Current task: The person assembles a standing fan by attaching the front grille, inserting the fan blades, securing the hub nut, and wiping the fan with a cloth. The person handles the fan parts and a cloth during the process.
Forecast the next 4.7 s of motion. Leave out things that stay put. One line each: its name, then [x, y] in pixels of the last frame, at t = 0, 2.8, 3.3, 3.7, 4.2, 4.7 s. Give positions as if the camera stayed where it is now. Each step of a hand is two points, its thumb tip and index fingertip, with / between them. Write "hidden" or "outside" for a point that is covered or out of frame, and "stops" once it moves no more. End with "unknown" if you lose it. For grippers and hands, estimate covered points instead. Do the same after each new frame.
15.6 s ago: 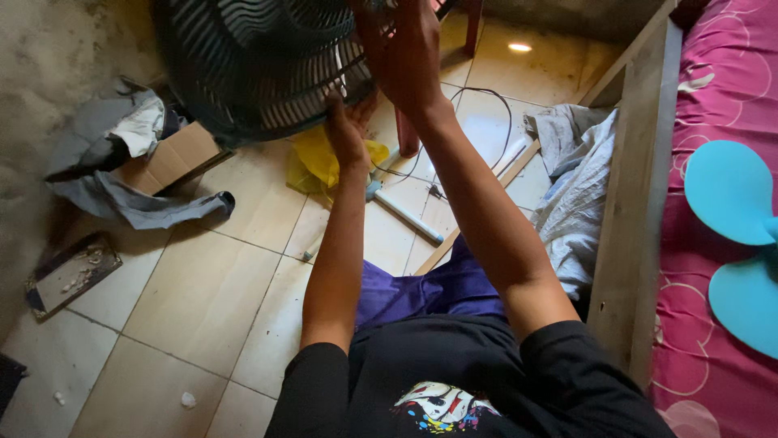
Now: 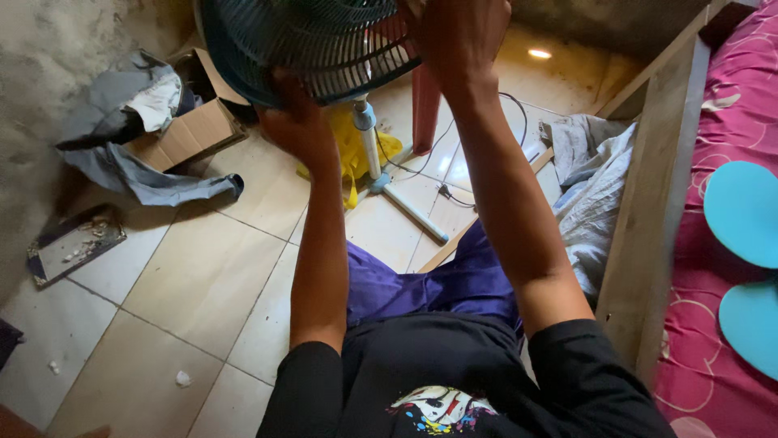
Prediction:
dark round fan grille: [314, 39] [337, 48] [341, 44] [352, 41] [478, 25] [478, 25]
left hand: [284, 72]/[287, 82] [303, 99]/[304, 104] [305, 91]/[305, 96] [341, 113]/[306, 106] [513, 139]/[486, 109] [716, 234]/[716, 192]

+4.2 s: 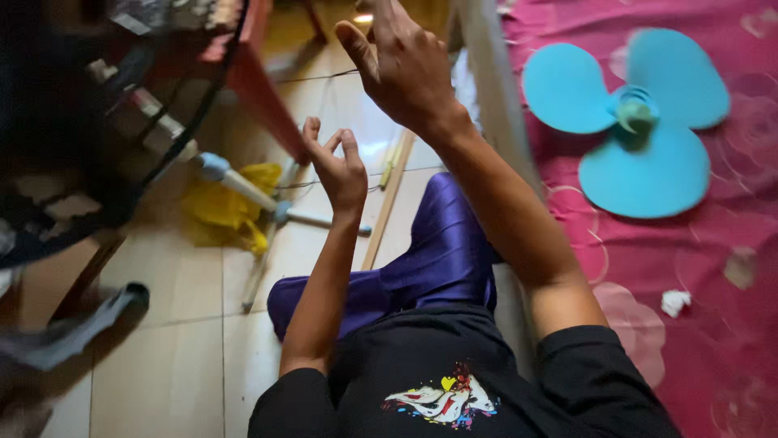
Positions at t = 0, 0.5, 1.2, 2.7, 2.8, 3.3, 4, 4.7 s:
turquoise three-blade fan propeller: [632, 116] [632, 116] [632, 116] [609, 118] [609, 111] [589, 111] [577, 89] [465, 54]
small green hub nut: [633, 114] [633, 114] hidden [608, 125] [608, 122] [646, 125] [673, 152] [673, 152]
left hand: [347, 132]/[311, 118] [535, 131]/[518, 99] [561, 127]/[553, 96] [547, 139]/[523, 102] [541, 136]/[510, 98] [515, 125]/[491, 92] [493, 119]/[466, 86] [383, 121]/[340, 98]
right hand: [342, 28]/[365, 6] [562, 62]/[581, 62] [590, 123]/[625, 103] [580, 118]/[615, 111] [582, 115]/[619, 107] [624, 118]/[650, 113] [600, 96]/[624, 79] [457, 93]/[491, 16]

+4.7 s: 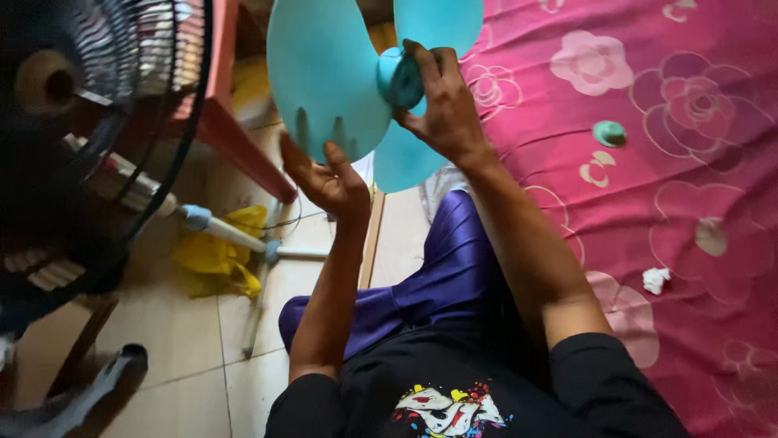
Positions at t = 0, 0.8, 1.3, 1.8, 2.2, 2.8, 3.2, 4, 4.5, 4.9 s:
turquoise three-blade fan propeller: [395, 77] [238, 130] [198, 135] [218, 126] [211, 113] [168, 121] [213, 107] [220, 109] [222, 108] [191, 114]
left hand: [329, 147]/[284, 133] [200, 231]/[168, 227] [167, 267]/[149, 269] [221, 267]/[199, 266] [213, 257]/[192, 256] [193, 245]/[134, 253] [207, 245]/[182, 246] [244, 250]/[226, 251] [252, 251]/[217, 251] [209, 247]/[157, 263]
right hand: [396, 112]/[409, 41] [245, 161]/[250, 105] [196, 167]/[213, 116] [229, 164]/[250, 114] [216, 143]/[241, 95] [196, 136]/[206, 82] [200, 141]/[231, 91] [240, 157]/[249, 116] [241, 157]/[253, 111] [198, 146]/[210, 85]

